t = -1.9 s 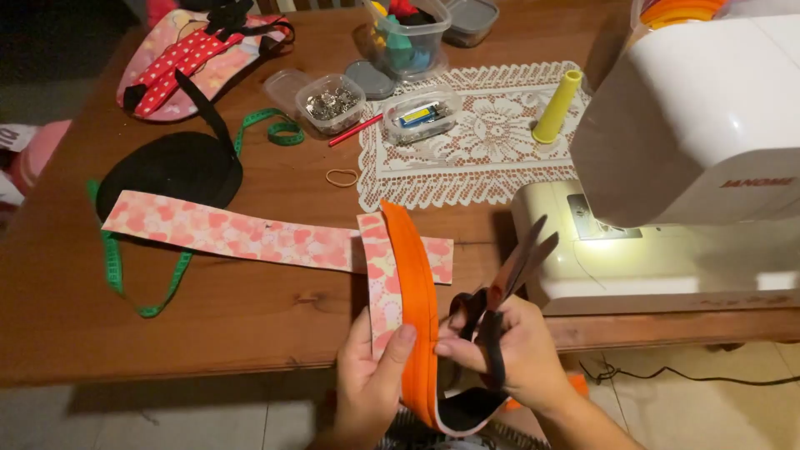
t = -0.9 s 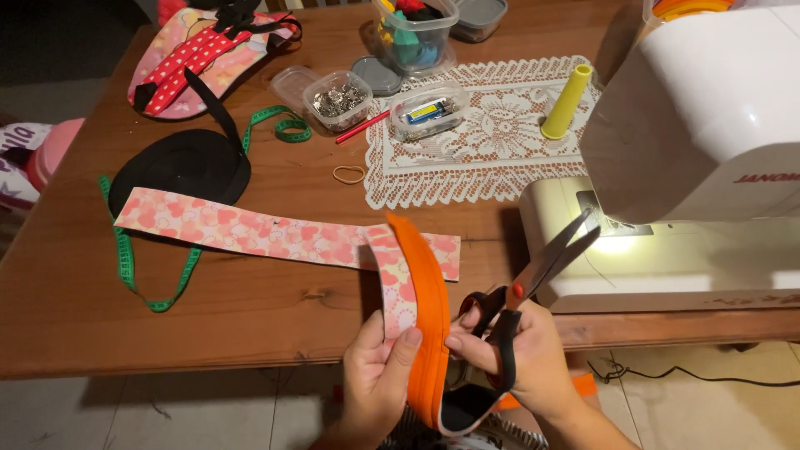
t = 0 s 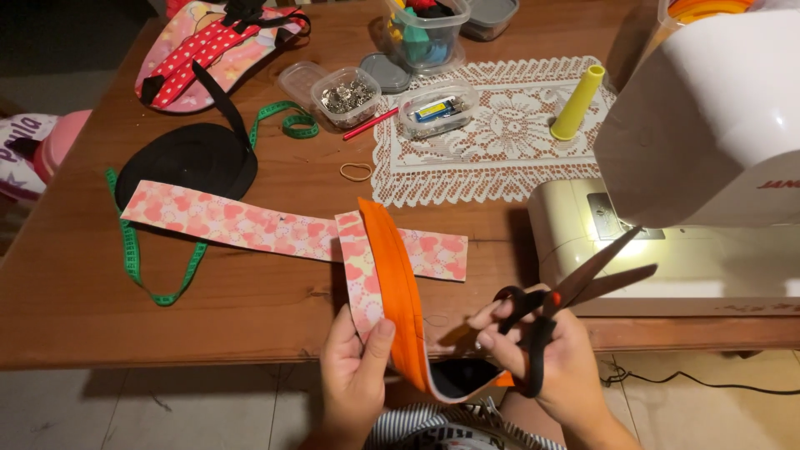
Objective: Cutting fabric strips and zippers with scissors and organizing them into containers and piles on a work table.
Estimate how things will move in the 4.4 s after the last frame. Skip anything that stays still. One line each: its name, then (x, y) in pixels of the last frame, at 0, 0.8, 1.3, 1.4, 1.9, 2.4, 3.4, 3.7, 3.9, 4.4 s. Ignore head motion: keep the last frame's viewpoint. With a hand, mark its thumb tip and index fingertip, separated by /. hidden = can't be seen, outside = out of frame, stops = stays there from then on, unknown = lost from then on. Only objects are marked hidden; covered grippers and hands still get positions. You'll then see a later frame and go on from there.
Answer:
black and red scissors: (555, 300) (462, 356) (494, 262) (513, 255) (521, 244) (503, 260) (482, 281) (498, 277) (478, 362) (428, 382)
pink heart fabric strip with orange zipper: (398, 331) (402, 329) (426, 369) (417, 372) (403, 374) (408, 388) (397, 417) (395, 421) (356, 409) (373, 402)
left hand: (387, 324)/(388, 295) (390, 317)/(382, 290) (416, 341)/(430, 314) (406, 338)/(420, 323) (388, 345)/(391, 328) (404, 367)/(399, 362) (385, 426)/(433, 384) (393, 417)/(436, 348) (345, 409)/(376, 305) (368, 412)/(406, 307)
right hand: (480, 336)/(498, 322) (423, 373)/(451, 356) (420, 319)/(440, 303) (427, 309)/(447, 298) (439, 295)/(454, 288) (436, 328)/(458, 309) (437, 329)/(458, 310) (450, 317)/(467, 309) (484, 418)/(461, 394) (426, 441)/(448, 412)

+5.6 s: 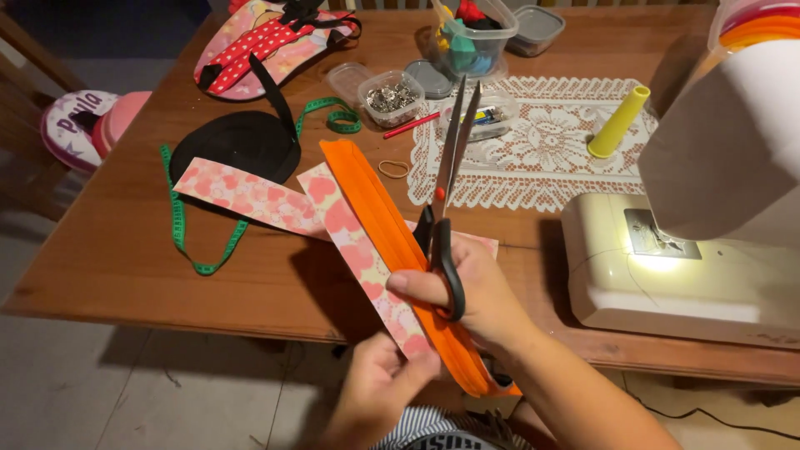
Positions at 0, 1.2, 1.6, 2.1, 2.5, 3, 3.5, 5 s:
black and red scissors: (441, 206) (480, 381) (490, 367) (560, 299) (562, 270) (558, 276) (597, 294) (487, 328)
pink heart fabric strip with orange zipper: (398, 269) (379, 298) (385, 305) (397, 308) (398, 308) (401, 310) (375, 299) (401, 296)
left hand: (438, 355)/(450, 332) (405, 326)/(409, 348) (407, 327)/(405, 325) (421, 336)/(419, 340) (413, 335)/(403, 342) (419, 337)/(403, 347) (370, 304)/(364, 288) (403, 284)/(406, 287)
right hand: (391, 282)/(414, 272) (499, 432)/(527, 430) (483, 427)/(525, 419) (492, 358)/(503, 337) (476, 328)/(496, 316) (469, 340)/(488, 326) (540, 380)/(532, 364) (537, 367)/(545, 351)

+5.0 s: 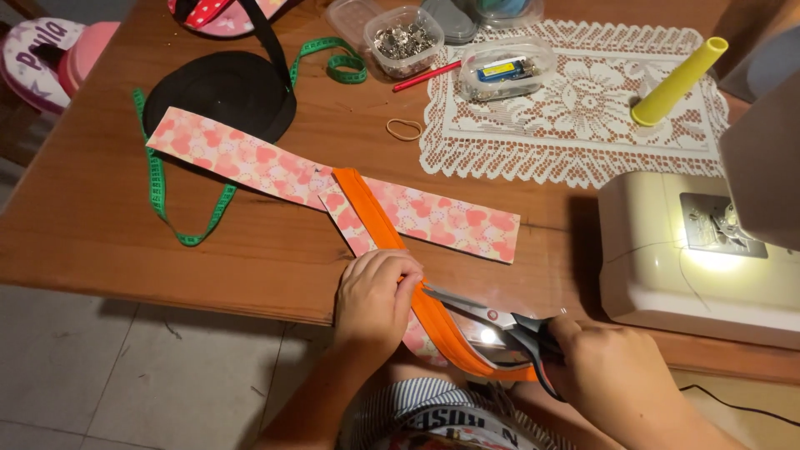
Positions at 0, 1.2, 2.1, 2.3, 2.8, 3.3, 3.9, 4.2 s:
black and red scissors: (500, 319) (504, 294) (507, 335) (506, 333) (514, 339) (411, 400) (407, 392) (412, 397)
pink heart fabric strip with orange zipper: (410, 288) (415, 293) (424, 302) (422, 300) (422, 303) (408, 298) (402, 294) (410, 298)
left hand: (412, 275)/(416, 277) (426, 302)/(431, 292) (424, 291)/(429, 292) (423, 292)/(429, 294) (415, 287)/(428, 288) (240, 293)/(268, 311) (147, 282)/(125, 279) (390, 303)/(413, 284)
right hand: (553, 364)/(564, 348) (510, 348)/(538, 350) (530, 392)/(578, 376) (526, 394)/(580, 375) (578, 386)/(573, 361) (471, 384)/(457, 363) (474, 375)/(455, 348) (478, 376)/(457, 352)

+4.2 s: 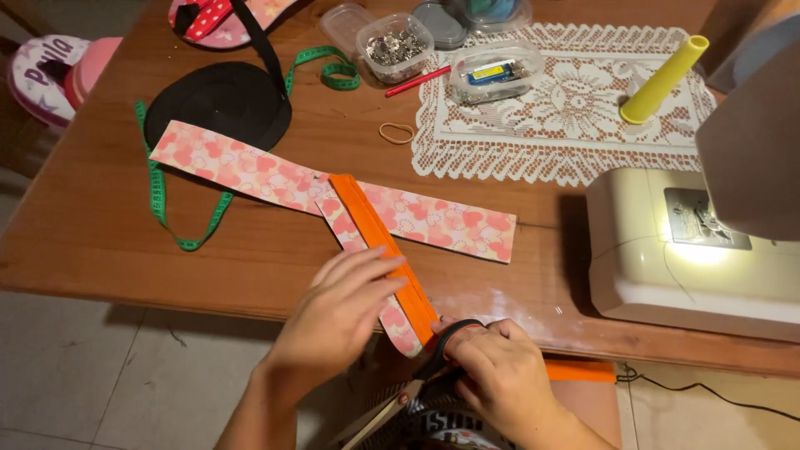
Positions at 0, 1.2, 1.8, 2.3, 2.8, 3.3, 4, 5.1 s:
black and red scissors: (406, 395) (478, 396) (401, 394) (399, 396) (401, 398) (400, 397) (398, 395) (490, 343)
pink heart fabric strip with orange zipper: (402, 297) (427, 274) (425, 286) stops
left hand: (382, 302)/(404, 283) (402, 279)/(406, 296) (411, 303)/(411, 291) (384, 293)/(387, 303) (381, 283)/(385, 295) (377, 293)/(399, 305) (402, 296)/(407, 292) (411, 285)/(405, 287)
right hand: (471, 373)/(450, 350) (473, 362)/(482, 349) (458, 355)/(441, 361) (459, 353)/(443, 361) (477, 390)/(441, 359) (474, 391)/(441, 357) (472, 391)/(443, 358) (522, 391)/(562, 378)

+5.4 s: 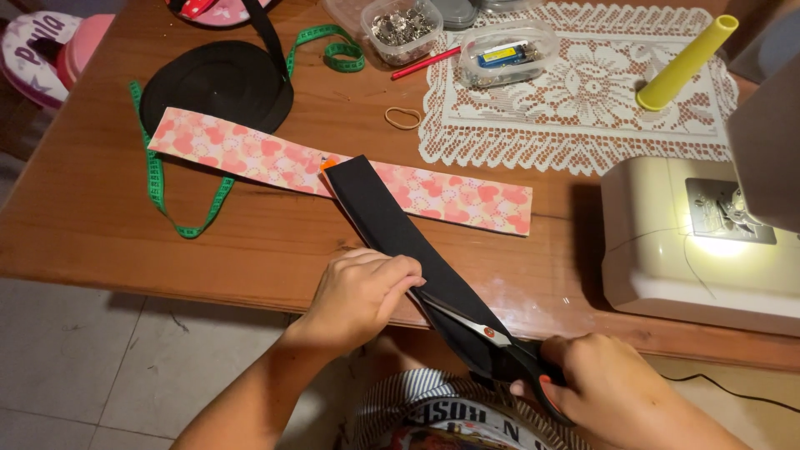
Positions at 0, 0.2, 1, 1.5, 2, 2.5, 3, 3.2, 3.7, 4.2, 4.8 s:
black and red scissors: (495, 335) (493, 335) (490, 327) (485, 326) (483, 324) (481, 323) (490, 323) (485, 323) (450, 331) (428, 299) (429, 87)
pink heart fabric strip with orange zipper: (435, 281) (435, 282) (436, 283) (434, 284) (434, 285) (434, 284) (435, 282) (435, 283) (429, 276) (411, 265) (368, 291)
left hand: (419, 276)/(413, 278) (418, 276)/(411, 280) (414, 274)/(409, 281) (413, 273)/(409, 280) (411, 273)/(410, 281) (409, 270)/(410, 281) (406, 267)/(412, 275) (405, 267)/(411, 274) (406, 267)/(410, 270) (169, 384)/(154, 410) outside/(509, 402)
right hand: (521, 387)/(550, 381) (536, 386)/(562, 376) (519, 384)/(560, 368) (527, 373)/(552, 361) (534, 370)/(546, 358) (518, 386)/(550, 359) (543, 370)/(558, 363) (520, 385)/(550, 366) (495, 371)/(477, 330) (475, 347)/(472, 291) (382, 252)/(378, 208)

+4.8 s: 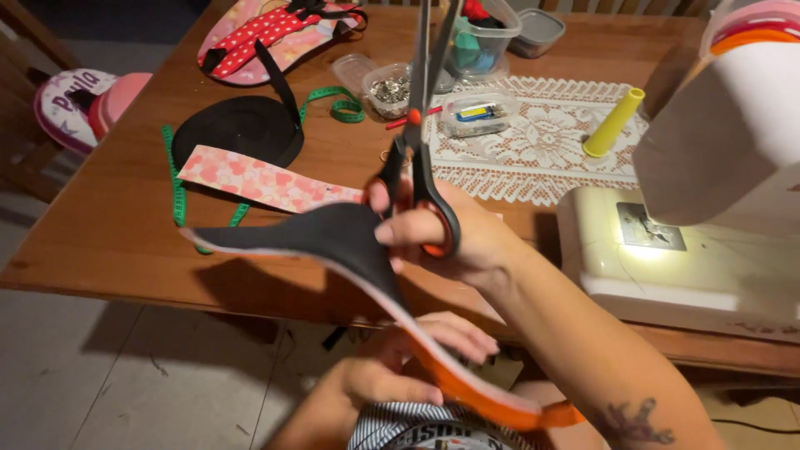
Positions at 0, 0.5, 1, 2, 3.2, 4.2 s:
black and red scissors: (414, 125) (433, 290) (434, 251) (482, 323) (478, 331) (467, 345)
pink heart fabric strip with orange zipper: (369, 269) (319, 260) (301, 257) (304, 254) (326, 264) (330, 265)
left hand: (440, 402)/(477, 359) (335, 265)/(344, 253) (395, 323)/(361, 283) (398, 361)/(386, 271) (419, 367)/(420, 308) (434, 369)/(431, 330)
right hand: (380, 239)/(377, 209) (410, 344)/(435, 322) (418, 311)/(414, 270) (522, 371)/(559, 323) (517, 381)/(546, 329) (503, 396)/(520, 348)

